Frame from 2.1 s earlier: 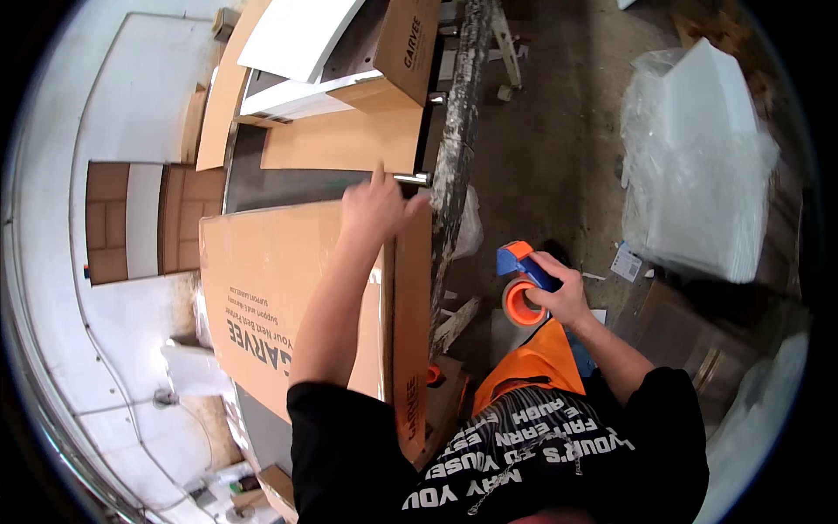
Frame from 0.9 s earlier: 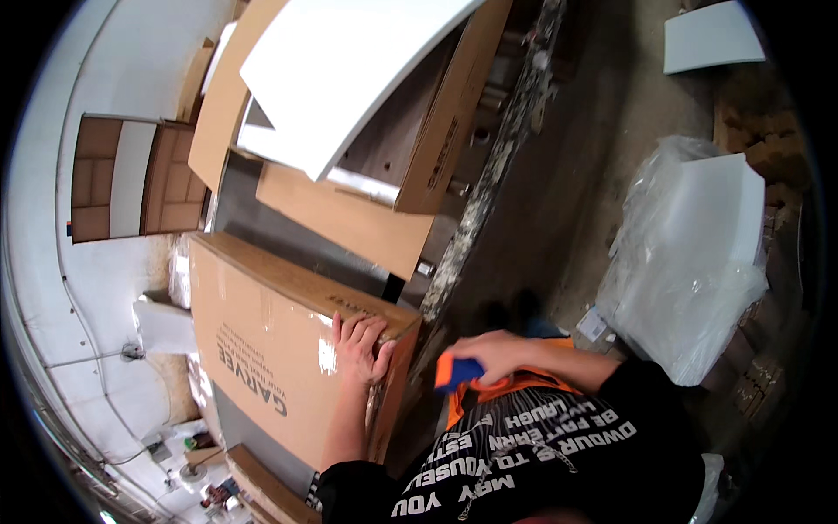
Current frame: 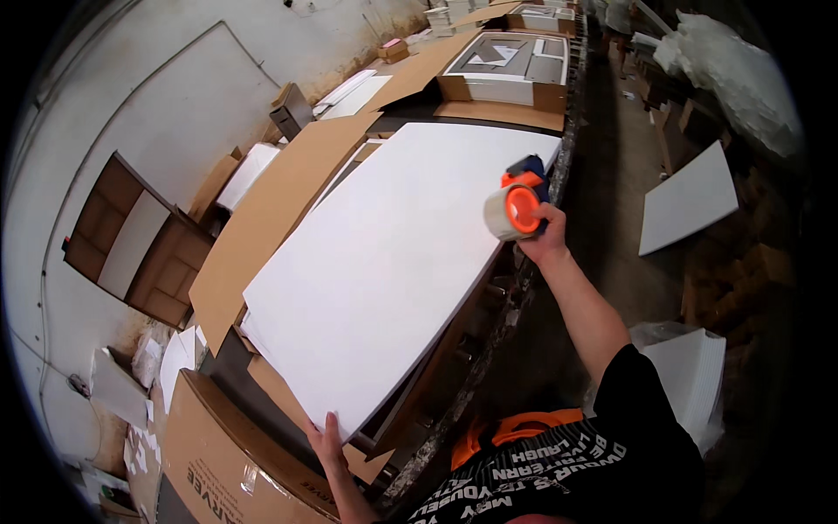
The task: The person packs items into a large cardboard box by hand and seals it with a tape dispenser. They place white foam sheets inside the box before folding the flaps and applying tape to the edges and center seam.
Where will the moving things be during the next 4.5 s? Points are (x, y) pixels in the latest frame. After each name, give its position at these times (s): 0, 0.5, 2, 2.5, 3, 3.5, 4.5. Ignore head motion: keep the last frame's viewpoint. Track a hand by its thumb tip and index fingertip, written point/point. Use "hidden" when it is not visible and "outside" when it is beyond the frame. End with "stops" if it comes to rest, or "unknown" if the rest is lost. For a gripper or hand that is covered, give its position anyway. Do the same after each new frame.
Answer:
orange and blue tape dispenser: (517, 203) (461, 119) (544, 143) (512, 167) stops
white foam sheet: (386, 262) (334, 245) (367, 287) (391, 179) stops
white foam sheet: (689, 199) (689, 199) (689, 199) (689, 199) (689, 199) (690, 195) (498, 37)
left hand: (330, 410)/(313, 400) (246, 434)/(254, 427) (320, 440)/(299, 452) (550, 213)/(535, 186) (592, 170)/(591, 155) (644, 185)/(641, 177) (607, 219)/(595, 218)
right hand: (539, 215)/(520, 194) (506, 121)/(482, 102) (542, 149)/(542, 148) (518, 180)/(521, 184) (719, 227)/(724, 232) (714, 220)/(717, 221) (531, 74)/(518, 64)

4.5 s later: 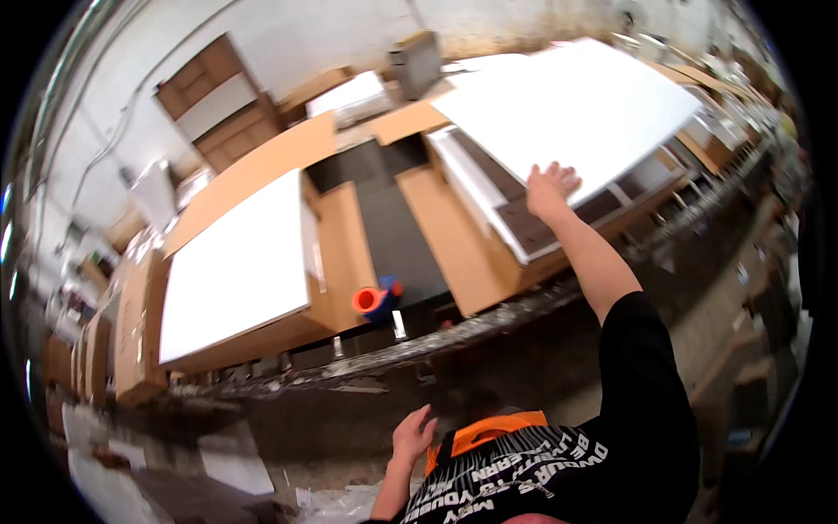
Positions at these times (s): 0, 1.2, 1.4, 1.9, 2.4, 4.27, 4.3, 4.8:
orange and blue tape dispenser: (376, 300) (401, 287) (380, 298) stops
large GARVEE cardboard box: (255, 269) (255, 269) (255, 269) (255, 269) (255, 269) (266, 301) (262, 309) (270, 294)
white foam sheet: (238, 269) (219, 286) (219, 281) (218, 281) (202, 290) hidden hidden hidden
white foam sheet: (570, 111) (515, 171) stops
left hand: (435, 424)/(429, 410) (227, 372)/(218, 343) (223, 374)/(217, 347) (224, 378)/(218, 345) (195, 383)/(181, 347) (218, 371)/(216, 355) (212, 371)/(206, 355) (216, 373)/(215, 328)
right hand: (544, 199)/(541, 172) (409, 294)/(428, 285) (345, 275)/(362, 251) (296, 293)/(309, 269) (264, 341)/(268, 308) (267, 362)/(263, 317) (263, 362)/(259, 318) (264, 364)/(273, 349)

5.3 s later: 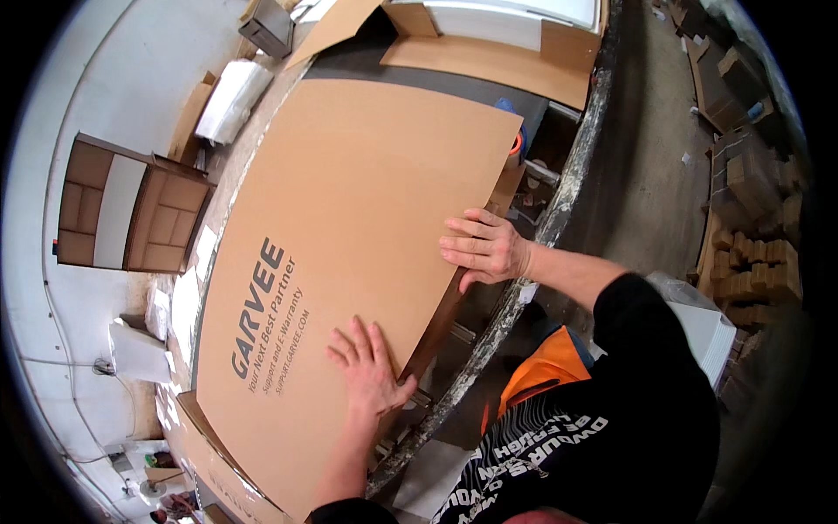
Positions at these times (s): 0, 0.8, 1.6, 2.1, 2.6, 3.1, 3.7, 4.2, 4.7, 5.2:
orange and blue tape dispenser: (515, 138) (515, 138) (534, 170) (451, 277) (455, 325) (290, 399) (401, 451) (423, 431) (269, 485) (371, 490)
left hand: (411, 379)/(367, 326) (420, 371)/(387, 324) (416, 364)/(382, 320) (422, 334)/(395, 291) (406, 365)/(372, 326) (361, 450)/(332, 427) (355, 456)/(328, 436) (356, 456)/(328, 439) (332, 492)/(289, 480) (329, 493)/(314, 487)
right hand: (461, 289)/(449, 255) (441, 285)/(448, 274) (539, 174)/(535, 146) (478, 291)/(476, 274) (480, 343)/(466, 317) (297, 420)/(281, 393) (418, 477)/(395, 453) (407, 446)/(404, 437) (286, 503)/(271, 488) (369, 499)/(365, 490)

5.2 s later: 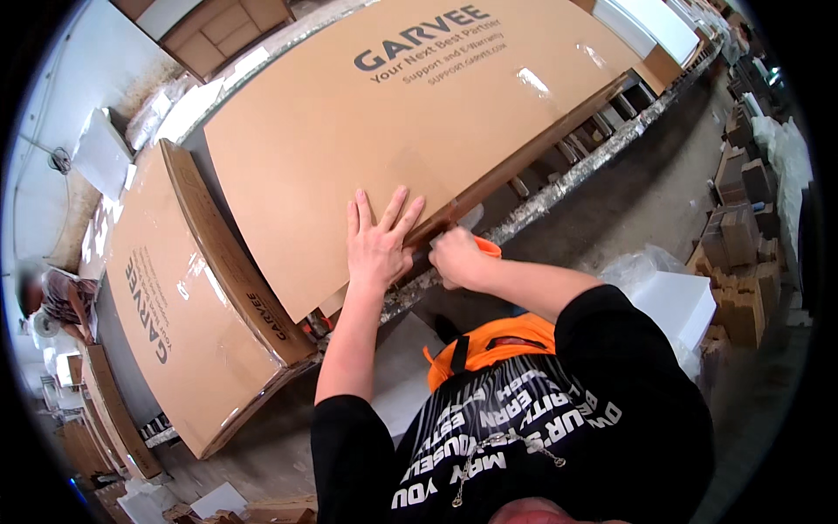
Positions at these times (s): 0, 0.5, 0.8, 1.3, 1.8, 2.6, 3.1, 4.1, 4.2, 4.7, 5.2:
orange and blue tape dispenser: (477, 248) (460, 259) (516, 175) (470, 227) (599, 118) (659, 169) (567, 106) (405, 165) stops
large GARVEE cardboard box: (406, 124) (406, 124) (406, 124) (406, 124) (406, 124) (406, 124) (406, 124) (413, 144) (419, 146) (458, 157) (476, 194)
left hand: (404, 244)/(420, 201) (426, 248)/(437, 250) (330, 289)/(331, 292) (340, 275)/(317, 281) (418, 219)/(382, 204) (554, 152)/(537, 102) (358, 315)/(302, 275) (560, 109)/(529, 88) (556, 111)/(528, 90) (571, 174)/(545, 154) (614, 280)/(579, 264)
right hand: (455, 273)/(451, 259) (520, 247)/(492, 248) (566, 175)/(528, 170) (525, 203)/(494, 192) (636, 105)/(619, 99) (664, 163)/(651, 157) (588, 97)/(562, 73) (429, 4)/(426, 1) (435, 4)/(431, 1) (512, 22)/(507, 16) (606, 124)/(604, 105)

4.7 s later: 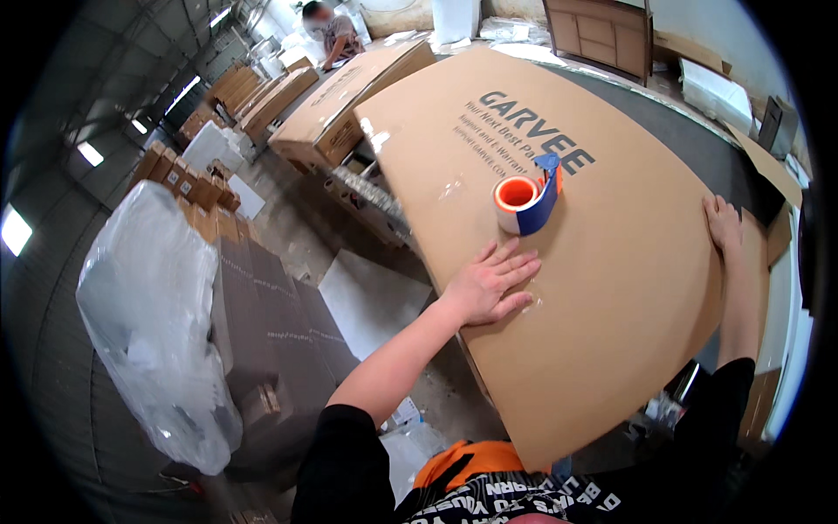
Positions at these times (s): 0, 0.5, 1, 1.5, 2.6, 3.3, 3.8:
orange and blue tape dispenser: (529, 198) (529, 198) (529, 198) (529, 198) (529, 198) (675, 233) (657, 297)
large GARVEE cardboard box: (557, 236) (512, 242) (492, 243) (491, 255) (481, 193) (492, 186) (503, 193)
left hand: (535, 301)/(541, 258) (441, 411)/(440, 338) (426, 390)/(426, 350) (431, 390)/(428, 344) (561, 309)/(567, 258) (603, 315)/(602, 250) (629, 292)/(634, 222)
right hand: (718, 200)/(728, 199) (655, 369)/(683, 361) (613, 426)/(638, 419) (624, 442)/(610, 430) (560, 214)/(585, 210) (658, 210)/(668, 175) (677, 279)/(682, 273)

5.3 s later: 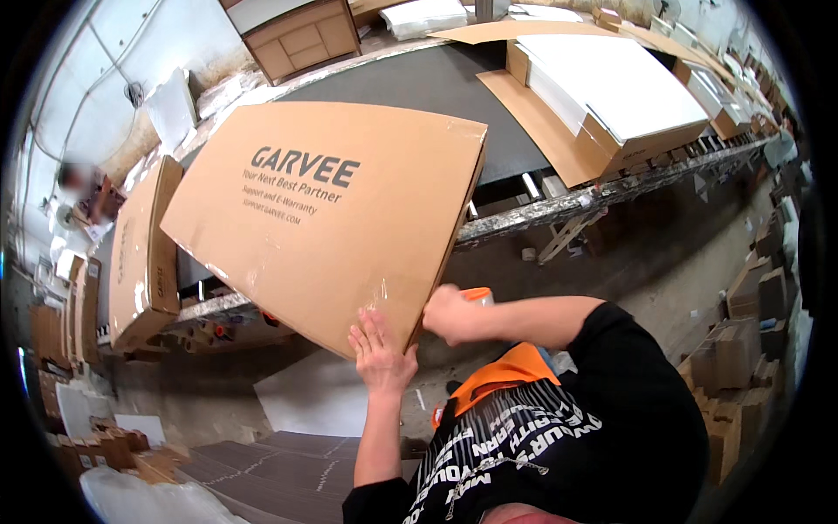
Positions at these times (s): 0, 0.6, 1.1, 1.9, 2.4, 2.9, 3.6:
orange and blue tape dispenser: (471, 300) (538, 193) (520, 218) (422, 361) (357, 409) (426, 354) (397, 416)
large GARVEE cardboard box: (334, 210) (321, 215) (319, 225) stops
left hand: (414, 349)/(370, 311) (465, 203)/(468, 189) (484, 142)/(478, 122) (438, 270)/(430, 262) (387, 373)/(387, 356) (371, 391)/(392, 339) (372, 371)/(377, 354)
right hand: (457, 331)/(450, 321) (541, 185)/(534, 168) (519, 183)/(500, 180) (427, 356)/(434, 325) (358, 420)/(366, 399) (425, 368)/(421, 345) (413, 424)/(404, 410)

